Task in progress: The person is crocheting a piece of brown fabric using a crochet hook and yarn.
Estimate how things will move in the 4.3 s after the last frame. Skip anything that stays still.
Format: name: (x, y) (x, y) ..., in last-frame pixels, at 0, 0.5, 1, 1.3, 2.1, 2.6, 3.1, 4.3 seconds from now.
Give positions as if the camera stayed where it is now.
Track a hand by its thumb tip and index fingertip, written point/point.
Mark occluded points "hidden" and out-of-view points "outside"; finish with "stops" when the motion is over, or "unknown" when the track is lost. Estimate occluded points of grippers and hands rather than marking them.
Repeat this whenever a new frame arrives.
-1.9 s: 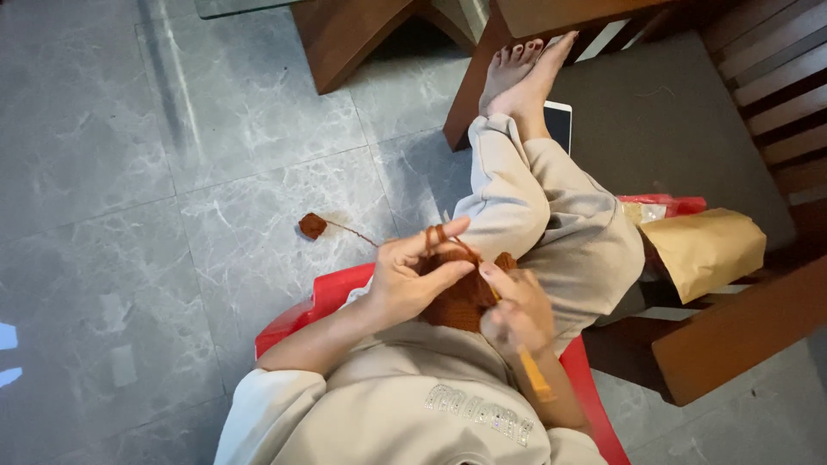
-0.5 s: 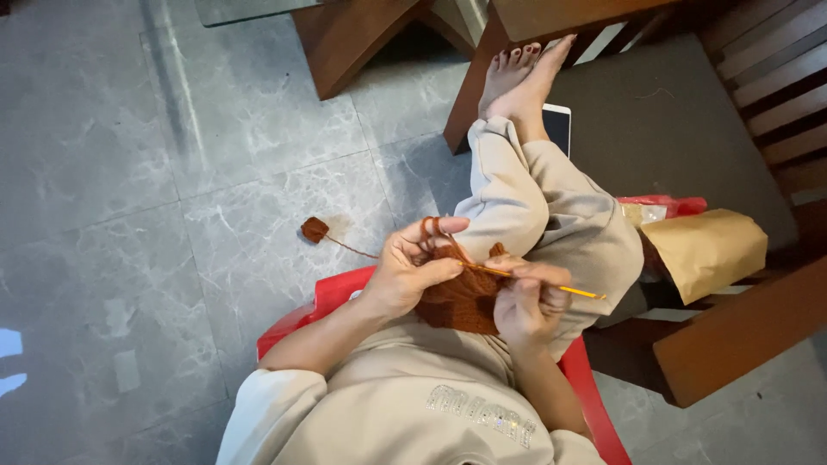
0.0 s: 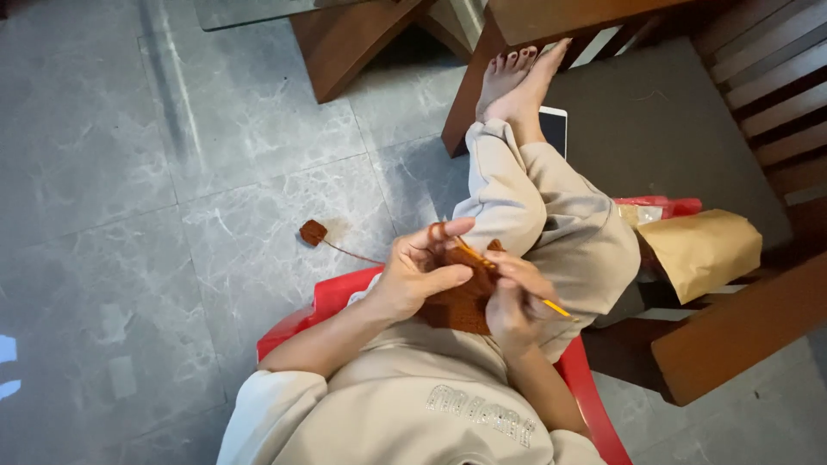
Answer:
gold crochet hook: (514, 278) (498, 295) (536, 291) (548, 298) (539, 273) (511, 290) (487, 288) (547, 269)
small brown yarn ball: (313, 232) (313, 232) (313, 232) (313, 232) (313, 232) (331, 239) (335, 247) (335, 247)
left hand: (471, 277)/(470, 223) (469, 276)/(461, 219) (468, 281)/(462, 220) (471, 277)/(468, 228) (438, 258)/(449, 265) (466, 310)/(420, 174) (470, 288)/(432, 188) (462, 294)/(468, 211)
right hand: (506, 279)/(501, 273) (496, 312)/(478, 288) (537, 296)/(525, 283) (553, 297)/(542, 298) (553, 276)/(539, 277) (508, 294)/(501, 283) (487, 301)/(480, 294) (550, 272)/(538, 276)

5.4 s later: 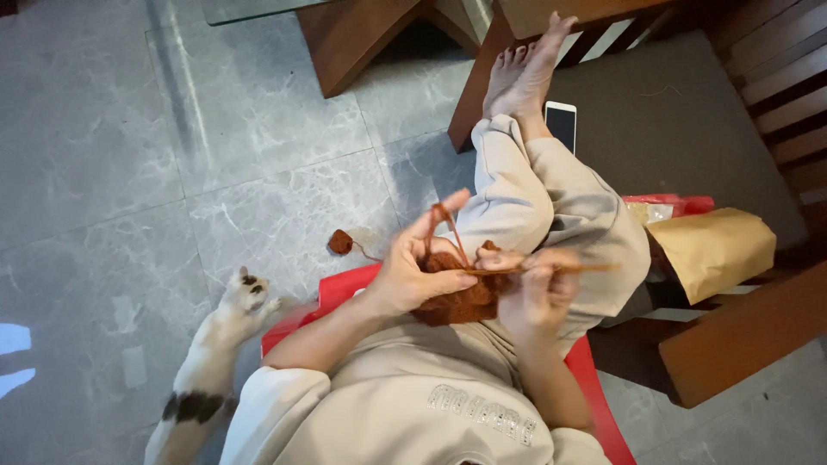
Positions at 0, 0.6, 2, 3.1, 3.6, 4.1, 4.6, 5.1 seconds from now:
gold crochet hook: (540, 269) (528, 267) (543, 261) (481, 280) (525, 321) (530, 293) (497, 299) (541, 292)
left hand: (474, 288)/(461, 196) (460, 273)/(454, 193) (464, 277)/(449, 182) (463, 262)/(423, 180) (454, 282)/(449, 192) (463, 268)/(453, 191) (470, 288)/(446, 195) (469, 279)/(443, 187)
right hand: (545, 272)/(531, 269) (522, 266)/(534, 267) (552, 259)/(554, 263) (469, 280)/(480, 287) (522, 319)/(485, 277) (530, 300)/(536, 297) (474, 291)/(481, 291) (546, 306)/(532, 291)

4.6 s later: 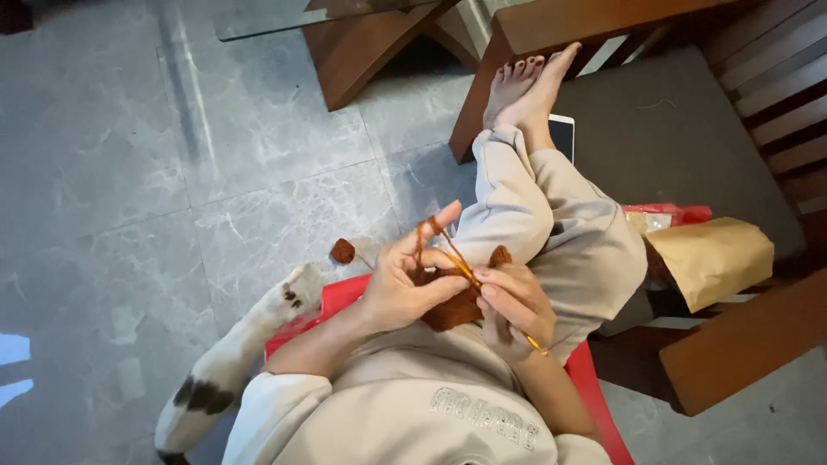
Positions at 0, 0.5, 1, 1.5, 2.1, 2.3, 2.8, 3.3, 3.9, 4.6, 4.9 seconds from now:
gold crochet hook: (498, 304) (540, 296) (547, 295) (502, 293) (484, 287) (496, 284) (539, 316) (557, 281) (548, 284) (512, 272) (502, 232)
brown crocheted fabric: (457, 298) (462, 297) (460, 298) (456, 303) (453, 307) (453, 306) (460, 296) (456, 296) (454, 298) (455, 298) (447, 276)
left hand: (470, 293)/(447, 203) (469, 284)/(444, 195) (456, 277)/(450, 211) (470, 291)/(459, 216) (471, 283)/(451, 207) (471, 290)/(444, 206) (465, 274)/(456, 217) (469, 301)/(474, 231) (462, 289)/(477, 239) (471, 279)/(460, 221) (450, 240)/(409, 174)
right hand: (474, 295)/(481, 295) (545, 309)/(531, 296) (562, 297)/(558, 295) (498, 300)/(500, 295) (462, 293)/(478, 296) (493, 303)/(490, 288) (523, 317)/(509, 272) (577, 282)/(568, 284) (552, 288)/(544, 286) (506, 269)/(516, 268) (478, 221)/(479, 228)

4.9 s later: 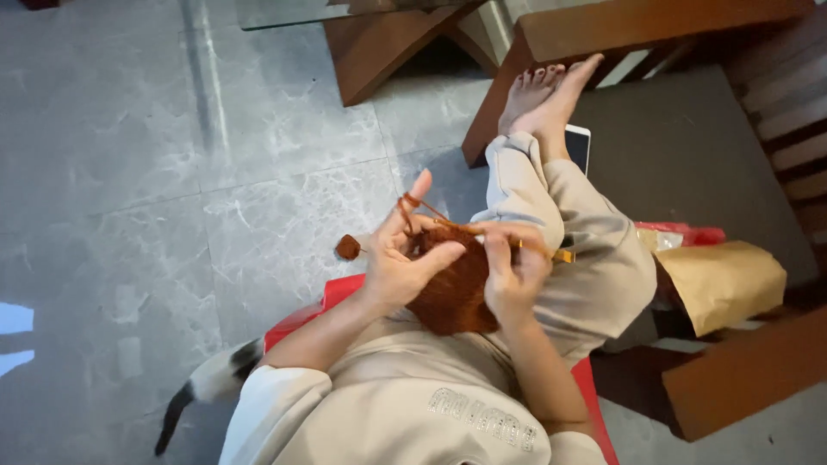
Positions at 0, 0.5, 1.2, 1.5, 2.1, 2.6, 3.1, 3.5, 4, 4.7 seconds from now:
gold crochet hook: (514, 243) (741, 342) (490, 211) (500, 205) (499, 237) (499, 246) (502, 248) (483, 258) (500, 245) (510, 244)
brown crocheted fabric: (455, 284) (666, 330) (458, 261) (461, 266) (457, 280) (457, 284) (456, 290) stops
left hand: (461, 247)/(424, 177) (603, 336)/(622, 233) (435, 197)/(429, 175) (439, 211)/(421, 172) (457, 242)/(434, 181) (460, 256)/(437, 185) (459, 248)/(421, 181) (461, 256)/(421, 187) (463, 259)/(424, 186) (468, 260)/(442, 193)
right hand: (491, 230)/(491, 237) (619, 330)/(627, 305) (485, 208)/(485, 204) (484, 199)/(481, 203) (487, 232)/(482, 230) (492, 245)/(487, 240) (498, 248)/(490, 243) (466, 256)/(472, 253) (496, 243)/(492, 242) (504, 241)/(498, 242)

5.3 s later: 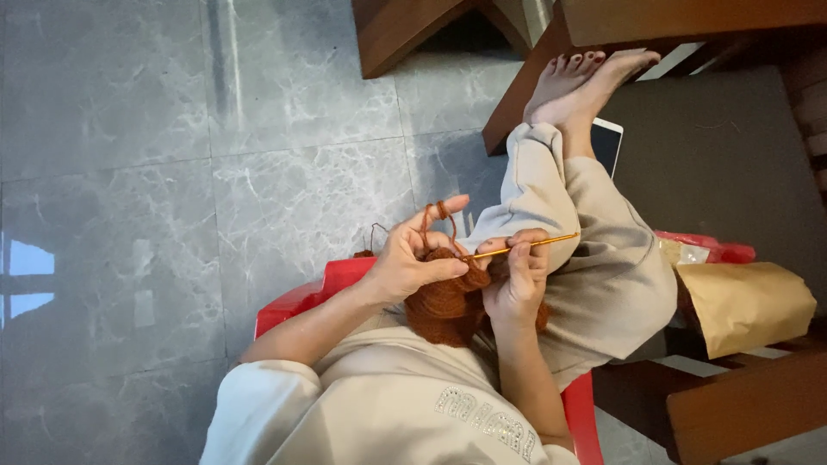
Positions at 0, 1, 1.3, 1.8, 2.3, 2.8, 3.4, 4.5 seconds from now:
gold crochet hook: (522, 247) (521, 256) (517, 251) (513, 247) (520, 254) (490, 264) (522, 251) (517, 300)
left hand: (468, 272)/(463, 199) (455, 280)/(482, 228) (455, 283)/(487, 236) (454, 277)/(477, 229) (464, 261)/(444, 186) (469, 274)/(434, 189) (458, 267)/(440, 189) (448, 262)/(439, 216)
right hand: (526, 242)/(519, 245) (524, 255)/(515, 256) (520, 250)/(511, 252) (513, 243)/(506, 247) (510, 247)/(508, 249) (483, 272)/(489, 270) (524, 246)/(515, 246) (487, 290)/(488, 284)

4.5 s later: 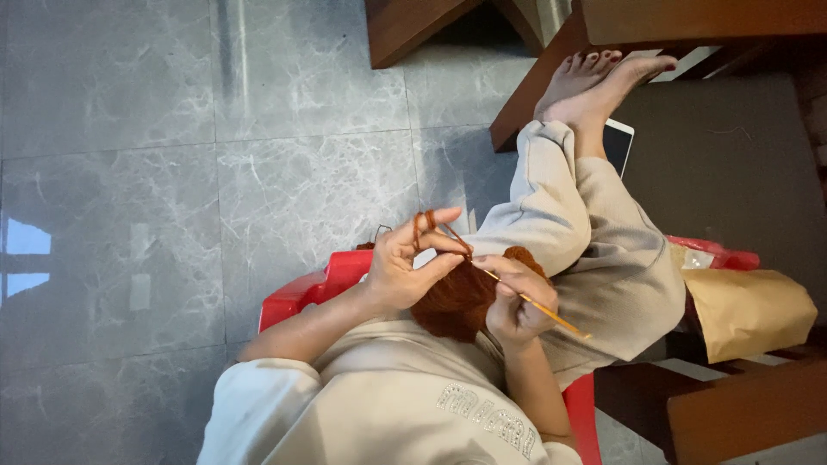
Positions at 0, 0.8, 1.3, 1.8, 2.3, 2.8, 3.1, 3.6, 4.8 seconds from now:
gold crochet hook: (530, 300) (494, 284) (539, 313) (533, 288) (494, 287) (543, 283) (552, 299) (531, 284) (557, 298)
left hand: (460, 258)/(453, 211) (470, 260)/(452, 189) (468, 270)/(458, 189) (472, 262)/(469, 199) (479, 263)/(454, 176) (476, 277)/(451, 184) (475, 273)/(458, 188) (477, 278)/(465, 190) (478, 274)/(460, 183)
right hand: (500, 288)/(499, 282) (479, 277)/(483, 278) (526, 306)/(514, 293) (517, 280)/(517, 276) (479, 269)/(483, 273) (539, 285)/(532, 279) (543, 281)/(531, 294) (524, 280)/(522, 275) (551, 298)/(540, 290)

